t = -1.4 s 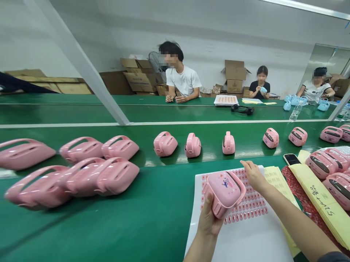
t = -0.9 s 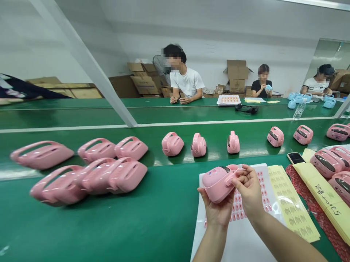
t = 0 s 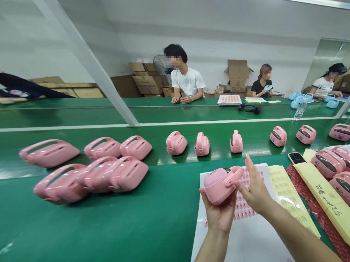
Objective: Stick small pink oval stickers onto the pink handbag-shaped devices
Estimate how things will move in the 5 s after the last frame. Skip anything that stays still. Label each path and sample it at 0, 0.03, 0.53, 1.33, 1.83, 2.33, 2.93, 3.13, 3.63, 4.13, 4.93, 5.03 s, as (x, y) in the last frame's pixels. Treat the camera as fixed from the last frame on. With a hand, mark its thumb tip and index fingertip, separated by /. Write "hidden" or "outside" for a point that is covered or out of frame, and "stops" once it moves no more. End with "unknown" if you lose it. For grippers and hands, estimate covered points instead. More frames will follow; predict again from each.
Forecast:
pink handbag-shaped device: (220, 185) (221, 186) (225, 187) (230, 207) (232, 212) (233, 208) (240, 212) (243, 207) (249, 207) (269, 136) (271, 132) (271, 132)
pink handbag-shaped device: (236, 142) (236, 142) (236, 142) (236, 142) (236, 142) (236, 142) (236, 142) (236, 142) (236, 142) (236, 142) (241, 148) (242, 149)
left hand: (202, 187)/(219, 171) (203, 187)/(219, 171) (210, 190)/(220, 181) (228, 234)/(223, 193) (228, 238)/(223, 196) (233, 233)/(229, 195) (243, 242)/(240, 210) (246, 237)/(236, 198) (252, 242)/(248, 203) (246, 209)/(251, 200) (238, 198)/(238, 184) (227, 192)/(223, 176)
right hand: (234, 183)/(245, 158) (233, 183)/(246, 156) (243, 169)/(244, 155) (234, 194)/(229, 168) (240, 198)/(224, 172) (237, 197)/(230, 175) (240, 182)/(233, 167) (240, 179)/(240, 169) (247, 180)/(246, 169) (281, 136)/(279, 129) unknown

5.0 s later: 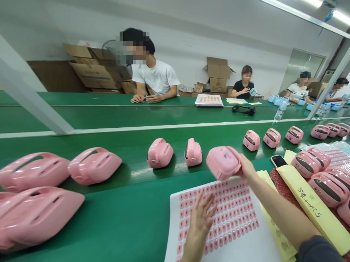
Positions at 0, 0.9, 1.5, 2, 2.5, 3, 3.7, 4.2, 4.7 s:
pink handbag-shaped device: (223, 162) (205, 217) (202, 227) (217, 223) (213, 231) (212, 229) (187, 219) (185, 228) (189, 226)
left hand: (206, 217)/(201, 195) (178, 219)/(194, 201) (178, 218)/(183, 206) (203, 197)/(202, 192) (207, 201)/(201, 193) (207, 201)/(202, 195) (169, 215)/(182, 196) (176, 216)/(192, 196) (178, 215)/(194, 195)
right hand: (236, 155)/(231, 154) (255, 174)/(256, 177) (255, 174)/(256, 177) (244, 184)/(247, 187) (222, 205)/(224, 209) (223, 207)/(222, 210) (225, 188)/(220, 178) (204, 203)/(215, 188) (205, 207)/(209, 184)

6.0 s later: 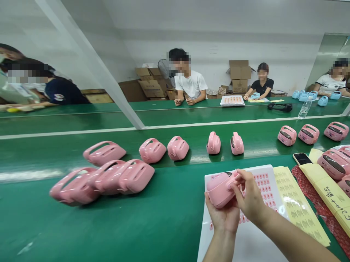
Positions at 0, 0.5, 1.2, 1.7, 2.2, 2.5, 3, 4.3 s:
pink handbag-shaped device: (222, 189) (220, 190) (208, 193) (228, 202) (236, 207) (236, 209) (236, 210) (241, 215)
left hand: (211, 189)/(221, 176) (210, 189)/(219, 178) (192, 192)/(197, 183) (231, 226)/(219, 193) (233, 232)/(225, 198) (234, 233)/(226, 200) (234, 239)/(231, 208) (247, 243)/(243, 209)
right hand: (236, 183)/(235, 171) (240, 187)/(237, 171) (248, 171)/(241, 160) (237, 180)/(239, 160) (239, 196)/(234, 174) (240, 197)/(235, 180) (249, 197)/(238, 186) (250, 196)/(242, 177)

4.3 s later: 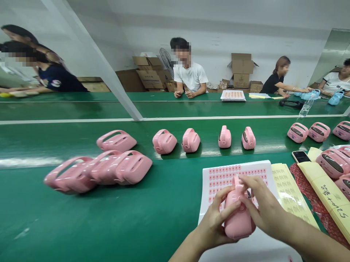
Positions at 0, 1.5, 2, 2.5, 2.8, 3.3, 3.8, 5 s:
pink handbag-shaped device: (238, 212) hidden (291, 134) stops
pink handbag-shaped device: (248, 138) (248, 138) (247, 147) (233, 176) (226, 193) (229, 190) (236, 189) (215, 185)
right hand: (248, 192)/(241, 174) (264, 131)/(271, 123) (257, 144)/(258, 140) (282, 160)/(282, 164) (283, 167)/(284, 170) (280, 163)/(280, 168) (239, 184)/(241, 188) (242, 167)/(243, 152)

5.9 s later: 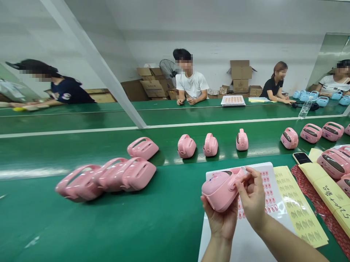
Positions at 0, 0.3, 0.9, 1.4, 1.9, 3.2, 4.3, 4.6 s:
pink handbag-shaped device: (221, 190) (221, 192) (213, 204) (226, 205) (227, 207) (239, 213) (239, 217) (240, 216)
left hand: (202, 194)/(215, 176) (203, 193)/(219, 177) (196, 206)/(199, 189) (236, 222)/(216, 189) (229, 223)/(220, 189) (240, 232)/(234, 198) (240, 237)/(233, 200) (242, 239)/(240, 206)
right hand: (238, 181)/(244, 169) (233, 184)/(240, 168) (240, 173)/(232, 165) (242, 171)/(235, 161) (238, 177)/(237, 163) (242, 202)/(232, 181) (242, 203)/(235, 185) (247, 199)/(236, 185)

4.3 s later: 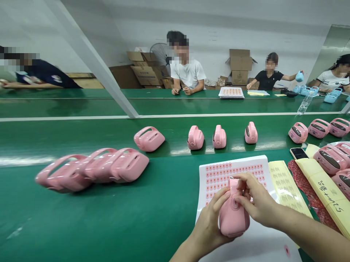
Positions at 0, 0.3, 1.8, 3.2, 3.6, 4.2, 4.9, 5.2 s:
pink handbag-shaped device: (234, 212) (235, 211) (239, 210) (270, 156) (277, 129) (282, 128) stops
pink handbag-shaped device: (251, 133) (251, 133) (251, 133) (251, 133) (251, 133) (258, 131) (226, 186) (222, 186)
left hand: (234, 230)/(229, 195) (236, 232)/(236, 201) (240, 228)/(233, 195) (238, 208)/(238, 184) unknown
right hand: (237, 197)/(230, 179) (243, 194)/(232, 180) (242, 201)/(242, 181) (283, 151)/(285, 140) (285, 128)/(286, 121) (264, 136)/(270, 129) (277, 166)/(279, 168) (280, 163)/(283, 168)

